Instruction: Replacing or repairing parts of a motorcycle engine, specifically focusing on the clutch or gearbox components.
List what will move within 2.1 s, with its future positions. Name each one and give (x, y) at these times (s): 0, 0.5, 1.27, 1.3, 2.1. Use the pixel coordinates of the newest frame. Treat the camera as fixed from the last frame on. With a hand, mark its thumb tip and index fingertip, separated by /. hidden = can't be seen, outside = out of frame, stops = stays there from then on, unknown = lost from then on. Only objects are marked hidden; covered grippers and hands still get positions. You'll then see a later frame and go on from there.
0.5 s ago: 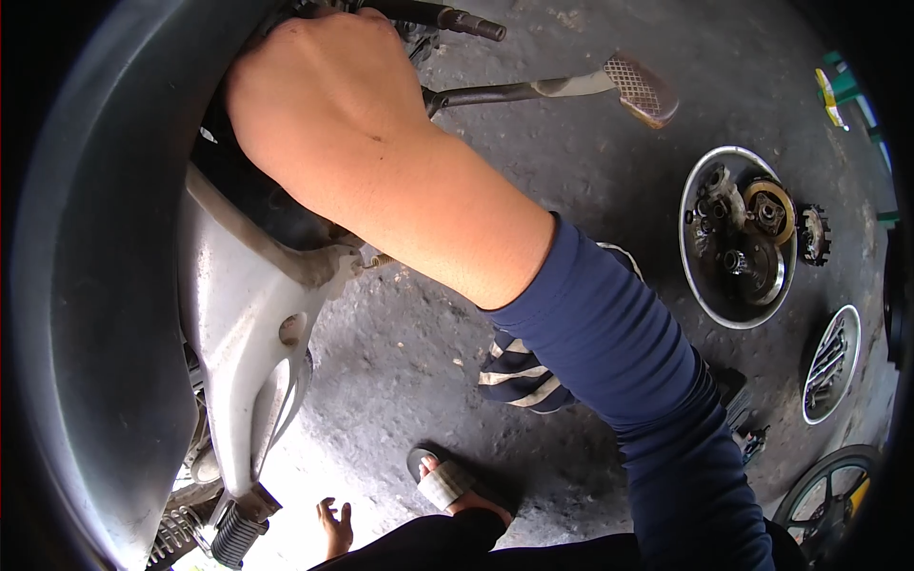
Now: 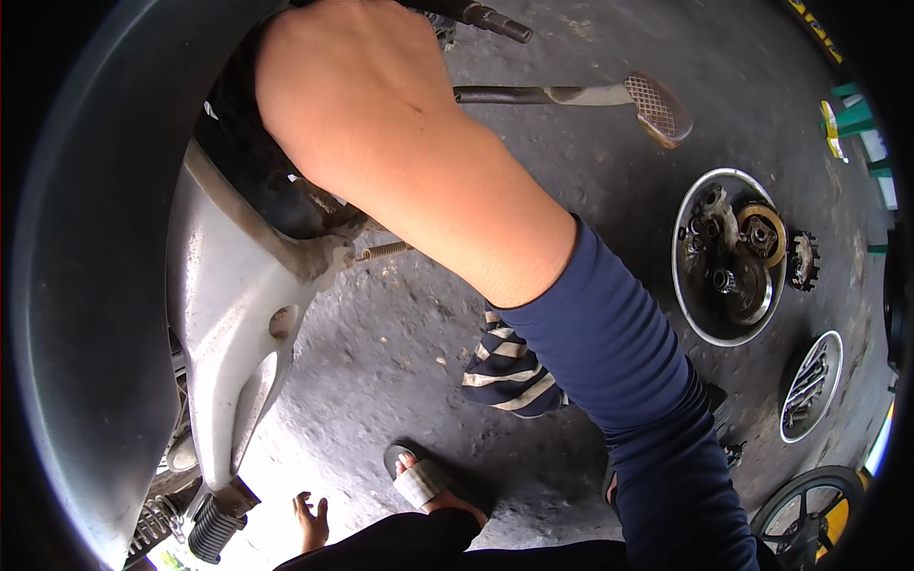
navy and white striped cloth: (517, 368) (517, 368) (517, 368) (517, 368) (571, 368)
left hand: (325, 502)/(310, 494) (329, 504)/(314, 496) (330, 509)/(314, 501) (327, 514)/(312, 506) (508, 390)/(519, 358)
right hand: (295, 60)/(297, 71) (305, 59)/(313, 76) (294, 56)/(314, 69) (283, 69)/(303, 81) (549, 368)/(578, 348)

